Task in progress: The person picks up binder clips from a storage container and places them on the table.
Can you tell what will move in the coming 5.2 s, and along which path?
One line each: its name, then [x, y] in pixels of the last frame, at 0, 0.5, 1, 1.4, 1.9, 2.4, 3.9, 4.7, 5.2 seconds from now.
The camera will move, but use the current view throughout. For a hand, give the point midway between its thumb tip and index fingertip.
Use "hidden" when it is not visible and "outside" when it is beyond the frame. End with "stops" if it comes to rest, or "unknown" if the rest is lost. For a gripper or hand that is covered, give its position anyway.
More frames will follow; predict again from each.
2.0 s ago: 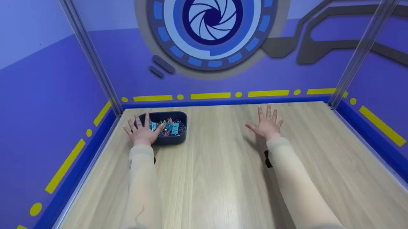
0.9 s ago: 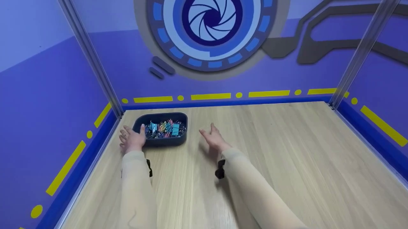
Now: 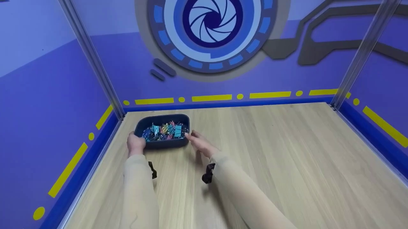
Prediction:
dark blue storage container: [163, 132] [168, 133] [179, 134] [189, 134] [205, 139] [215, 146] [221, 154] stops
left hand: [139, 138] [144, 140] [155, 137] [165, 137] [180, 141] [189, 148] [192, 154] stops
right hand: [192, 134] [196, 133] [208, 132] [218, 131] [234, 137] [246, 146] [252, 153] [253, 152] [248, 156]

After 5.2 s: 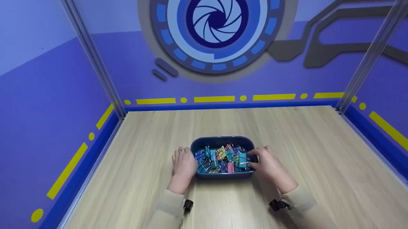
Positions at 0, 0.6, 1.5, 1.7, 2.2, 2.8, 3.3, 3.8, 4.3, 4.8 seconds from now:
teal binder clip: [243, 160] [243, 159] [239, 152] [241, 148] [260, 138] [264, 139] [261, 141] stops
right hand: [251, 160] [249, 161] [245, 154] [248, 150] [267, 139] [271, 138] [266, 140] [266, 141] [266, 135] [244, 143]

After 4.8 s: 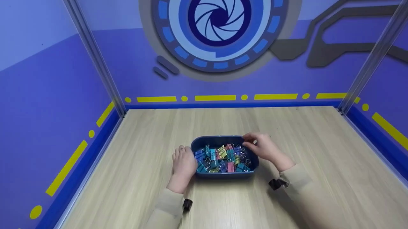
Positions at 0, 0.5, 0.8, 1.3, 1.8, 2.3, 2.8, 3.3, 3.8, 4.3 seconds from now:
teal binder clip: [231, 155] [231, 155] [230, 155] [231, 154] [234, 149] [247, 140] [269, 134] [278, 140] [276, 143] [276, 143]
right hand: [245, 143] [235, 157] [234, 158] [236, 155] [241, 150] [255, 141] [276, 135] [284, 139] [281, 142] [281, 142]

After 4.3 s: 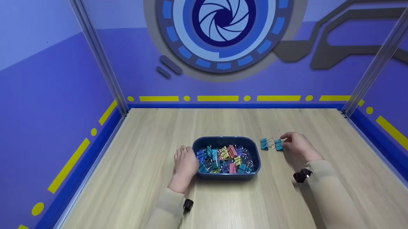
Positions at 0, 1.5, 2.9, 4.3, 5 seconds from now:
pink binder clip: [232, 151] [232, 151] [236, 148] [266, 133] [295, 139]
right hand: [283, 143] [241, 145] [239, 147] [271, 132] [300, 139]

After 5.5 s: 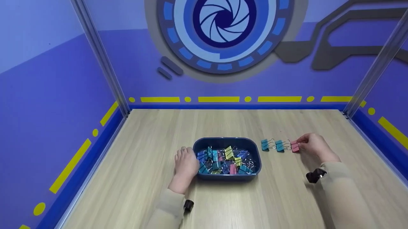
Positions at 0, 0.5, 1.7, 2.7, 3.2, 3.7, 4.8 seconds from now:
yellow binder clip: [229, 153] [229, 153] [229, 153] [229, 153] [229, 153] [228, 151] [233, 140]
right hand: [300, 146] [299, 146] [265, 137] [237, 150] [235, 153] [234, 152] [240, 141]

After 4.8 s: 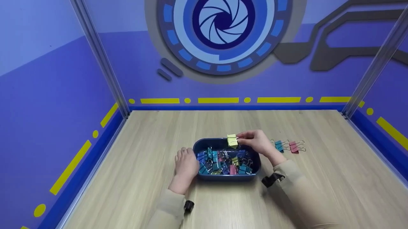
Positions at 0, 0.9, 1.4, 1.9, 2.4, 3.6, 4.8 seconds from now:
yellow binder clip: [233, 141] [277, 134] [306, 136] [310, 146] stops
right hand: [239, 141] [284, 135] [312, 136] [318, 145] [316, 147] [299, 132] [248, 152]

